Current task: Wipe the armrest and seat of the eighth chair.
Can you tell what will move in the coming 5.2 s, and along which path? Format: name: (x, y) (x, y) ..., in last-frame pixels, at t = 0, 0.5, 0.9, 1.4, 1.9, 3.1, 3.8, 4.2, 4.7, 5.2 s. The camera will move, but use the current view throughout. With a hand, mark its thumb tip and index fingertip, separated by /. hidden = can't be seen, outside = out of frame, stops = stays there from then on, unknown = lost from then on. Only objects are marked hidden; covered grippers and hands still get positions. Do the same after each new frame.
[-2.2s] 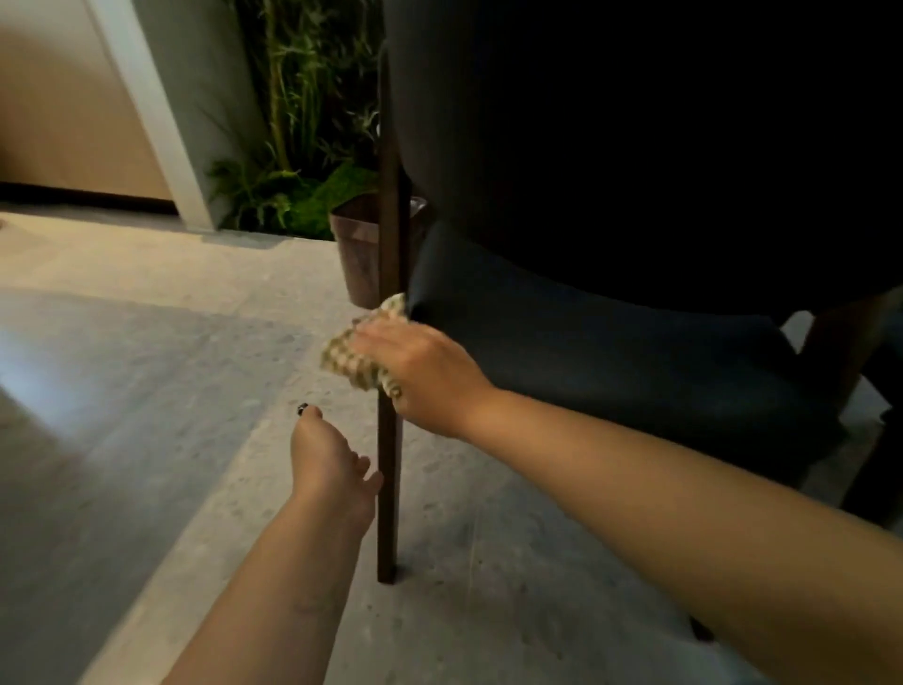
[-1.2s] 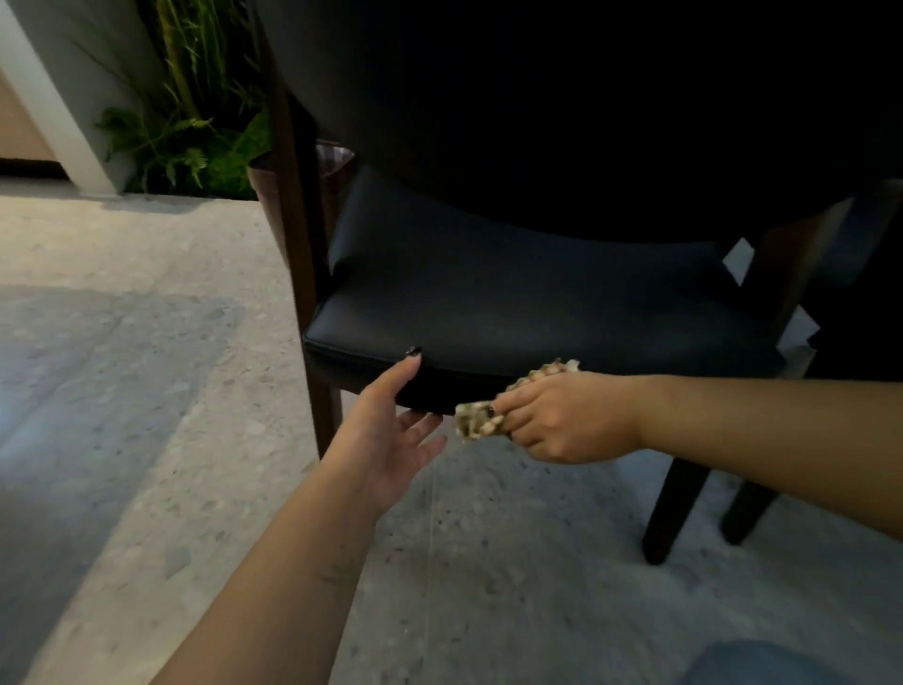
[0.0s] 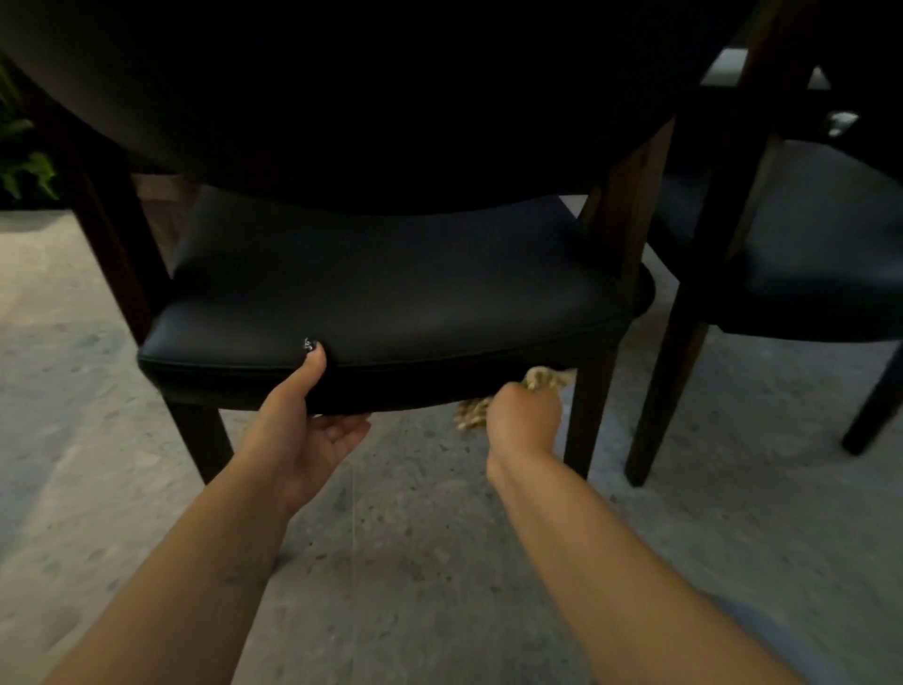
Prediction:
green and cream checkered cloth: (508, 398) (207, 320) (209, 326) (421, 332) (642, 321) (484, 278) hidden outside outside outside
left hand: (324, 349)/(334, 371) (94, 409)/(169, 431) (145, 399)/(186, 432) (283, 327)/(279, 372) (294, 341)/(296, 362) (256, 244)/(255, 260) unknown
right hand: (513, 395)/(507, 386) (232, 360)/(204, 290) (194, 368)/(154, 326) (439, 368)/(407, 334) (650, 346)/(645, 306) (490, 235)/(472, 223) unknown

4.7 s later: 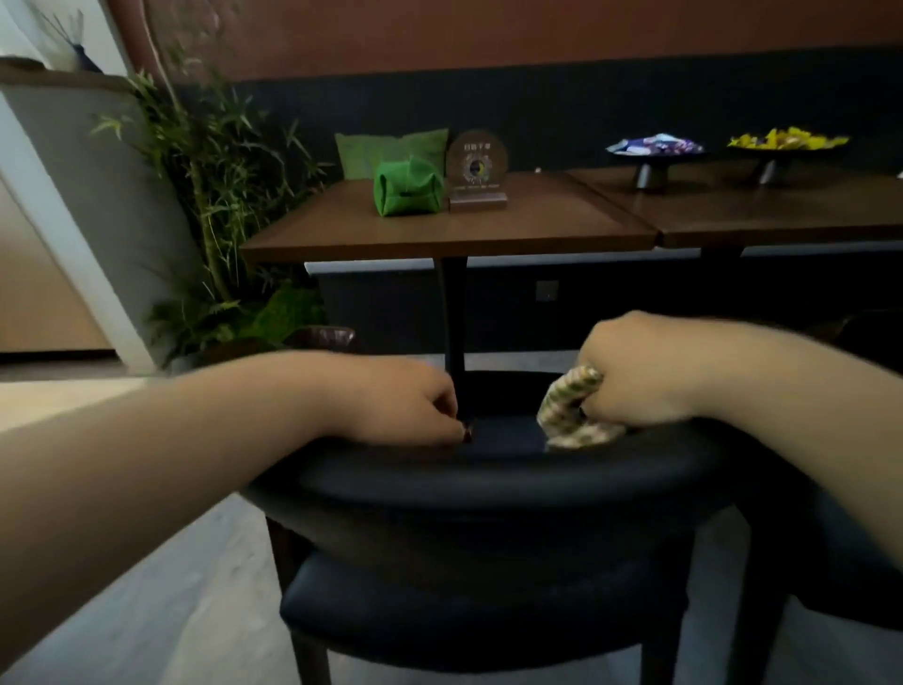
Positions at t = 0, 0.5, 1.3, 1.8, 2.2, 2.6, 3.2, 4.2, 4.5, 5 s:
green and cream checkered cloth: (573, 411) (582, 330) (569, 451) (532, 569) (530, 587) outside outside (350, 410) (357, 437) (326, 526)
black padded chair with wooden armrests: (487, 544) (487, 544) (487, 544) (470, 499) (468, 500) (478, 561) (483, 579) (477, 545) stops
left hand: (473, 426)/(464, 417) (445, 437)/(408, 425) (461, 501)/(424, 483) (485, 561)/(463, 614) (501, 581)/(448, 630) outside outside (288, 554)/(306, 521) (278, 562)/(305, 524) (280, 568)/(326, 518)
right hand: (580, 400)/(597, 404) (595, 316)/(615, 326) (578, 427)/(584, 431) (537, 531)/(565, 557) (540, 550)/(559, 561) outside outside (360, 421)/(362, 397) (350, 452)/(340, 434) (318, 560)/(303, 553)

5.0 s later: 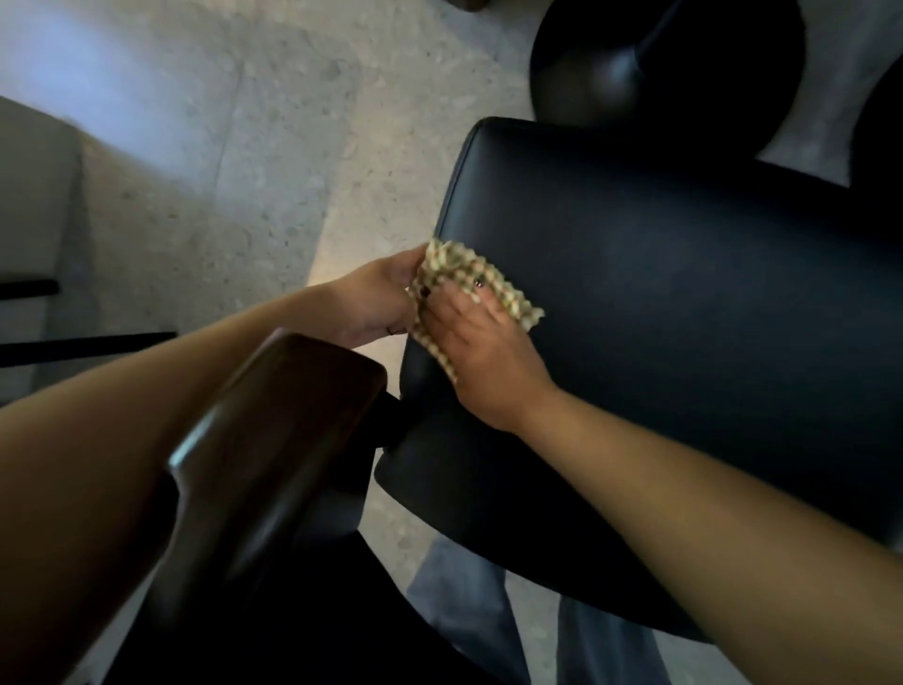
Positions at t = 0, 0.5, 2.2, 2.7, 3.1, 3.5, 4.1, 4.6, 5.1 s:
green and cream checkered cloth: (466, 294) (443, 433) (541, 393) (619, 151) (878, 228) outside outside outside (564, 212)
left hand: (411, 328)/(464, 269) (444, 338)/(418, 240) (458, 289)/(452, 174) (509, 293)/(487, 157) (561, 323)/(581, 170) (562, 331)/(581, 169) (555, 327)/(578, 168) (557, 326)/(581, 167) (471, 284)/(506, 148)
right hand: (456, 348)/(436, 314) (439, 490)/(411, 448) (582, 412)/(556, 358) (575, 178)/(567, 119) (835, 273)/(824, 189) (898, 326)/outside outside outside (544, 234)/(537, 199)

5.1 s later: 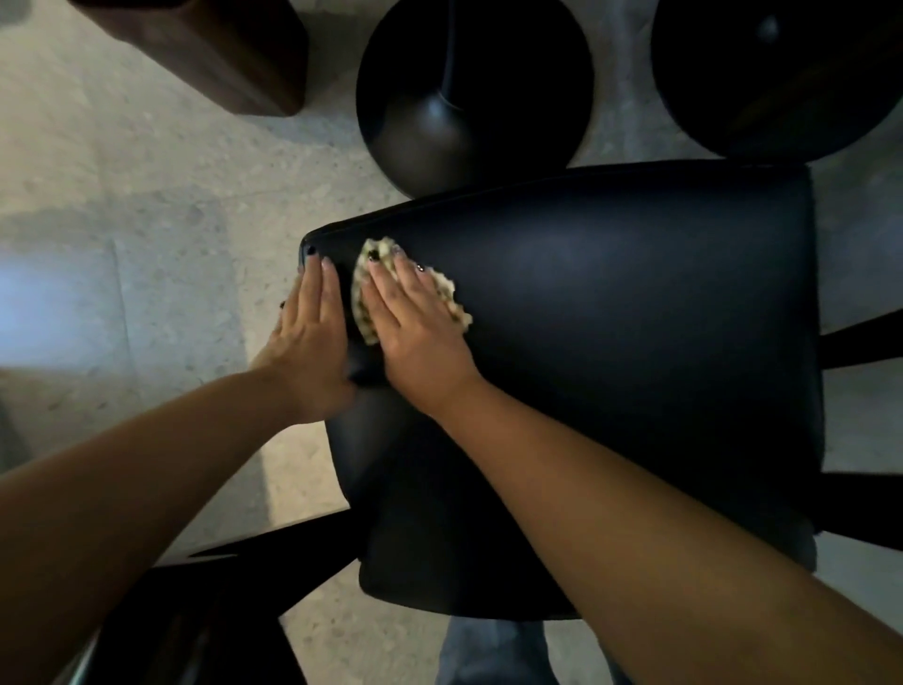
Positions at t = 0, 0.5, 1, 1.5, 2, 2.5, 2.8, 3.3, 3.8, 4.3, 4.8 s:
green and cream checkered cloth: (402, 290) (821, 301) (472, 341) (781, 322) (436, 374) (496, 388) (535, 427) (710, 368) (772, 384) (798, 541) (519, 602)
left hand: (355, 384)/(327, 259) (421, 400)/(371, 257) (427, 394)/(373, 259) (385, 372)/(468, 273) (392, 356)/(462, 272) (387, 333)/(475, 270) (388, 345)/(470, 275) (571, 333)/(684, 269) (573, 356)/(691, 308) (564, 382)/(691, 297) (561, 388)/(696, 292)
right hand: (392, 318)/(375, 287) (809, 318)/(853, 284) (473, 389)/(462, 335) (745, 353)/(811, 305) (416, 411)/(412, 366) (493, 425)/(521, 348) (524, 456)/(566, 401) (680, 387)/(759, 361) (725, 412)/(797, 373) (741, 552)/(832, 556) (473, 570)/(525, 627)

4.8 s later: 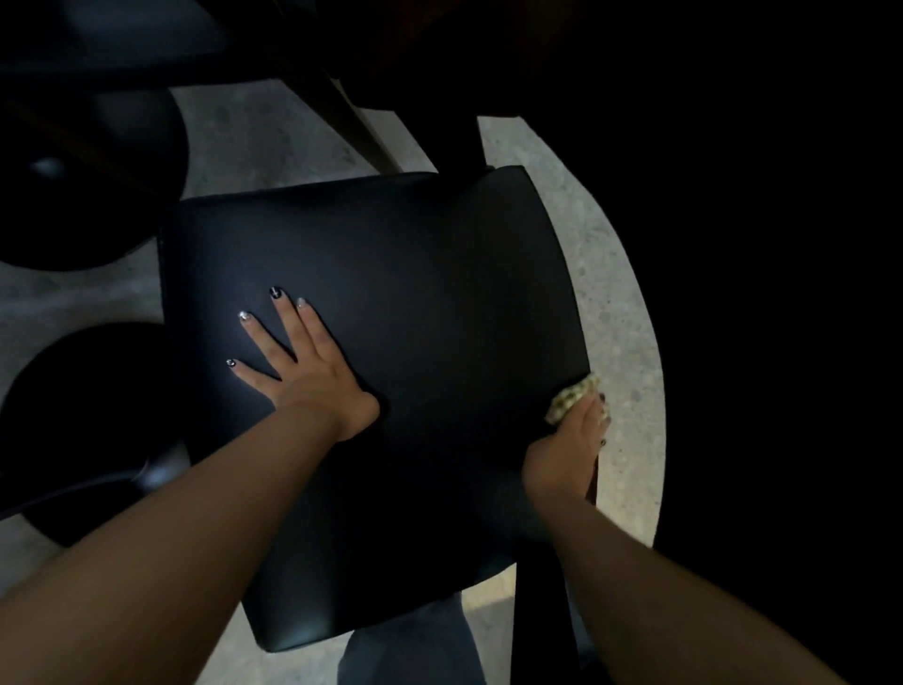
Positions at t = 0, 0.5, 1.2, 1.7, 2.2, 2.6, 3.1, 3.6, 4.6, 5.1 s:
green and cream checkered cloth: (577, 404) (419, 195) (532, 410) (491, 369) (455, 236) (397, 477) (426, 223) (367, 537) (342, 453) (279, 201)
left hand: (383, 399)/(280, 305) (381, 398)/(283, 310) (380, 406)/(283, 306) (380, 401)/(279, 308) (379, 400)/(284, 304) (374, 399)/(291, 304) (284, 442)/(220, 333) (291, 435)/(209, 329) (226, 439)/(153, 369) (245, 420)/(185, 361)
right hand: (554, 448)/(596, 397) (441, 240)/(439, 165) (517, 462)/(546, 405) (489, 370)/(484, 363) (476, 282)/(457, 225) (431, 496)/(396, 482) (460, 255)/(440, 198) (367, 545)/(338, 534) (380, 464)/(330, 455) (289, 215)/(284, 175)

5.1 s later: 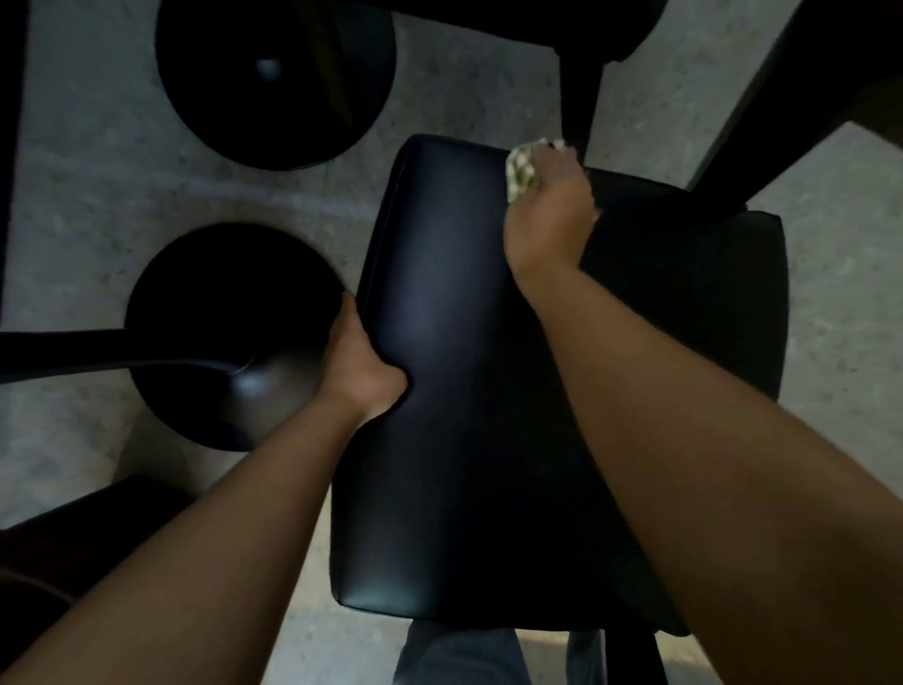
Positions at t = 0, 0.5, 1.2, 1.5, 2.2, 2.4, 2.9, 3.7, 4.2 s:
green and cream checkered cloth: (531, 168) (635, 139) (548, 165) (416, 133) (387, 190) (374, 231) (336, 420) (405, 583) outside
left hand: (405, 370)/(366, 290) (445, 242)/(375, 205) (445, 249)/(372, 210) (448, 250)/(373, 212) (348, 362)/(333, 340) (342, 449)/(335, 426) (325, 574)/(332, 543) outside/(392, 648) (365, 675)/(391, 632)
right hand: (537, 186)/(545, 144) (636, 144)/(642, 146) (526, 147)/(538, 166) (419, 134)/(425, 151) (354, 239)/(376, 229) (350, 277)/(371, 264) (317, 466)/(338, 451) (473, 628)/(472, 599) outside

